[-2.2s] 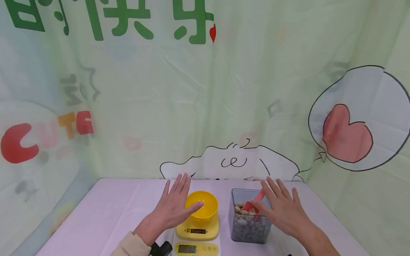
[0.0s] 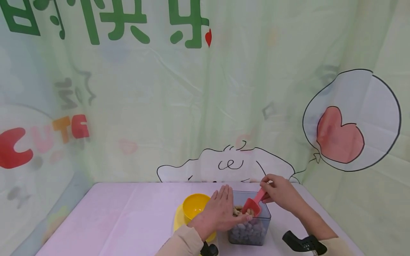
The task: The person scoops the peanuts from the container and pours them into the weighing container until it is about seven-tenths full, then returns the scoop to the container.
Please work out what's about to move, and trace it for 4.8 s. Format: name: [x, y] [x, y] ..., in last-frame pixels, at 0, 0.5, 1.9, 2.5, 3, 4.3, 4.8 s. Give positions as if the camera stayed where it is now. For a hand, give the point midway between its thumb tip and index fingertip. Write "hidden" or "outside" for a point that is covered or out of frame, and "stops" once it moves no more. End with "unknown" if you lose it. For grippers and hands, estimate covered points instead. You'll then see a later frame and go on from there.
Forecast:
pink plastic scoop: [255, 203] [258, 199] [251, 209] [250, 209] [255, 209] [261, 202] [260, 198]
scoopful of peanuts: hidden hidden [240, 211] [241, 211] [244, 209] [249, 202] [248, 198]
right hand: [268, 185] [272, 182] [272, 199] [272, 203] [280, 201] [288, 197] [287, 193]

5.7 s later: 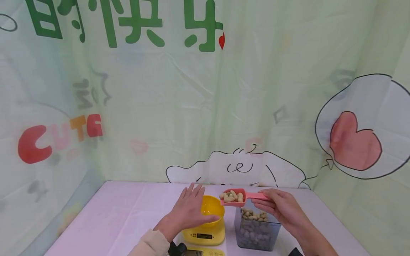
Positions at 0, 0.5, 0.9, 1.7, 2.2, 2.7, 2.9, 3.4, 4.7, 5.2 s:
pink plastic scoop: [244, 196] [234, 196] [229, 199] [230, 200] [233, 200] [238, 198] [239, 196] [252, 192] [269, 202] [271, 208]
scoopful of peanuts: [232, 197] [223, 198] [218, 201] [205, 214] stops
left hand: [220, 201] [213, 207] [212, 210] [212, 210] [212, 210] [212, 209] [212, 208] [218, 203] [256, 205] [259, 207]
right hand: [270, 188] [260, 189] [254, 191] [253, 191] [257, 192] [263, 189] [266, 187] [280, 184] [295, 193] [291, 197]

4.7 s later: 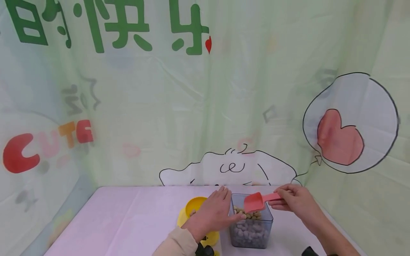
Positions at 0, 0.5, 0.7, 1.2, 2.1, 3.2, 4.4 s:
pink plastic scoop: [260, 201] [262, 206] [262, 207] [260, 210] [255, 214] [253, 215] [250, 214]
right hand: [284, 191] [280, 194] [278, 196] [277, 200] [273, 202] [271, 202] [269, 202]

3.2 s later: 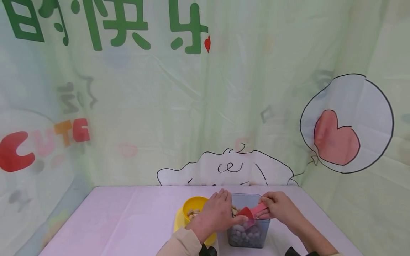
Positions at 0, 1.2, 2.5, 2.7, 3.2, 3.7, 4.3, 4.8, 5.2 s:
pink plastic scoop: [251, 214] [248, 214] [255, 209] [255, 209] [254, 209] [258, 208] [261, 205] [262, 202] [258, 199]
scoopful of peanuts: hidden hidden [243, 210] [242, 211] [242, 210] [244, 209] [248, 206] [248, 203] [244, 199]
right hand: [269, 201] [267, 201] [279, 201] [280, 201] [279, 200] [284, 201] [287, 199] [287, 196] [285, 192]

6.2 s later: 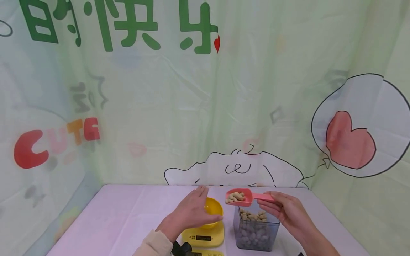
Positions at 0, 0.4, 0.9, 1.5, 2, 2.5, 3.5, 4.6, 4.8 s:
pink plastic scoop: [249, 196] [239, 196] [230, 196] [227, 199] [229, 199] [232, 196] [254, 192] [268, 207] [267, 210]
scoopful of peanuts: [236, 197] [228, 197] [220, 199] [207, 211] [206, 212] [206, 212] hidden hidden hidden
left hand: [224, 201] [216, 203] [212, 210] [212, 212] [212, 212] [212, 206] [229, 198] [257, 206] [257, 206]
right hand: [276, 190] [267, 188] [256, 189] [249, 190] [251, 190] [255, 187] [281, 183] [289, 196] [286, 199]

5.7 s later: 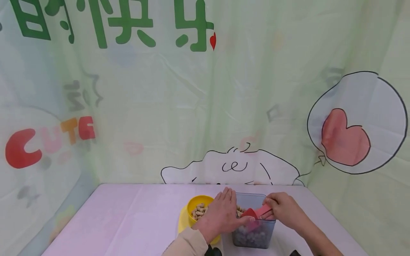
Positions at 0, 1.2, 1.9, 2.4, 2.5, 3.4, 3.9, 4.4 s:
right hand: [274, 204] [270, 202] [270, 201] [271, 201] [270, 202] [273, 201] [272, 201] [282, 199]

